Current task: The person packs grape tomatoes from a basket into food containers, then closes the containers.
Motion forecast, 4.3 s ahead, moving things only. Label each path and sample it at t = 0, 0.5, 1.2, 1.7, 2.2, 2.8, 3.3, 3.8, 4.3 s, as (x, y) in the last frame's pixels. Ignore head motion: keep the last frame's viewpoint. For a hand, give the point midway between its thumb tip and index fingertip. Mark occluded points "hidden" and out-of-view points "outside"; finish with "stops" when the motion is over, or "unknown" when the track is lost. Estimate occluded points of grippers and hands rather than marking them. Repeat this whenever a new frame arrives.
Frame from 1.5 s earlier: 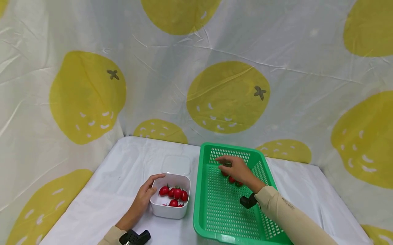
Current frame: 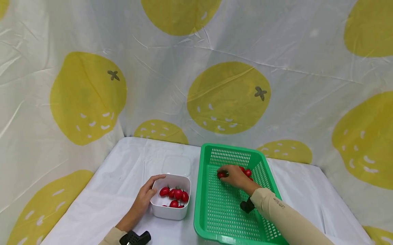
red grape tomato: (221, 175) (220, 175) (219, 173) (217, 169) (214, 165) (207, 164) (194, 168) (184, 174) (175, 176)
right hand: (223, 177) (222, 176) (220, 173) (219, 170) (217, 167) (211, 165) (198, 169) (187, 175) (177, 177)

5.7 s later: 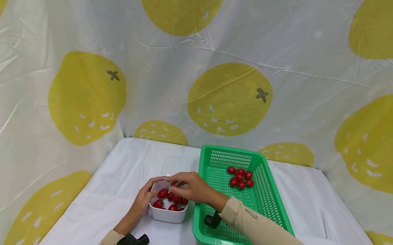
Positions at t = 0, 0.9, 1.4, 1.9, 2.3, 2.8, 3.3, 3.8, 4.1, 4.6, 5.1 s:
right hand: (171, 186) (180, 178) (204, 169) (227, 161) (247, 158) (265, 160) (271, 169) (271, 172) (271, 172) stops

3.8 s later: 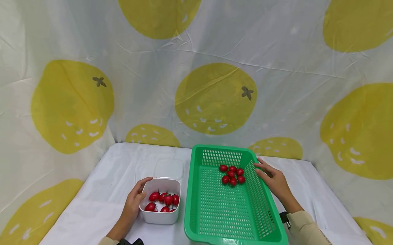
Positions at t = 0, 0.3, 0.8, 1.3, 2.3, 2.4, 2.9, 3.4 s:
left hand: (151, 186) (152, 186) (151, 186) (152, 185) (160, 159) (165, 156) (193, 147) (223, 152)

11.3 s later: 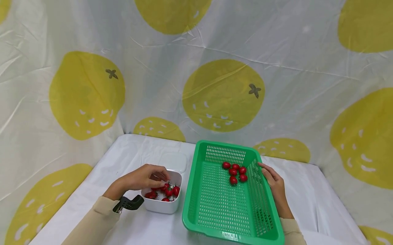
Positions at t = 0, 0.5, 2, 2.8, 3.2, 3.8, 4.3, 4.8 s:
left hand: (170, 184) (175, 179) (225, 153) (237, 157) (237, 158) (237, 160) (233, 163) (230, 166)

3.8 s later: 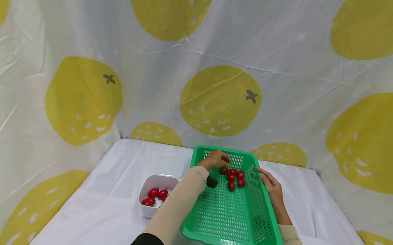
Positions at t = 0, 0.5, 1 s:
left hand: (234, 164) (231, 168) (228, 171)

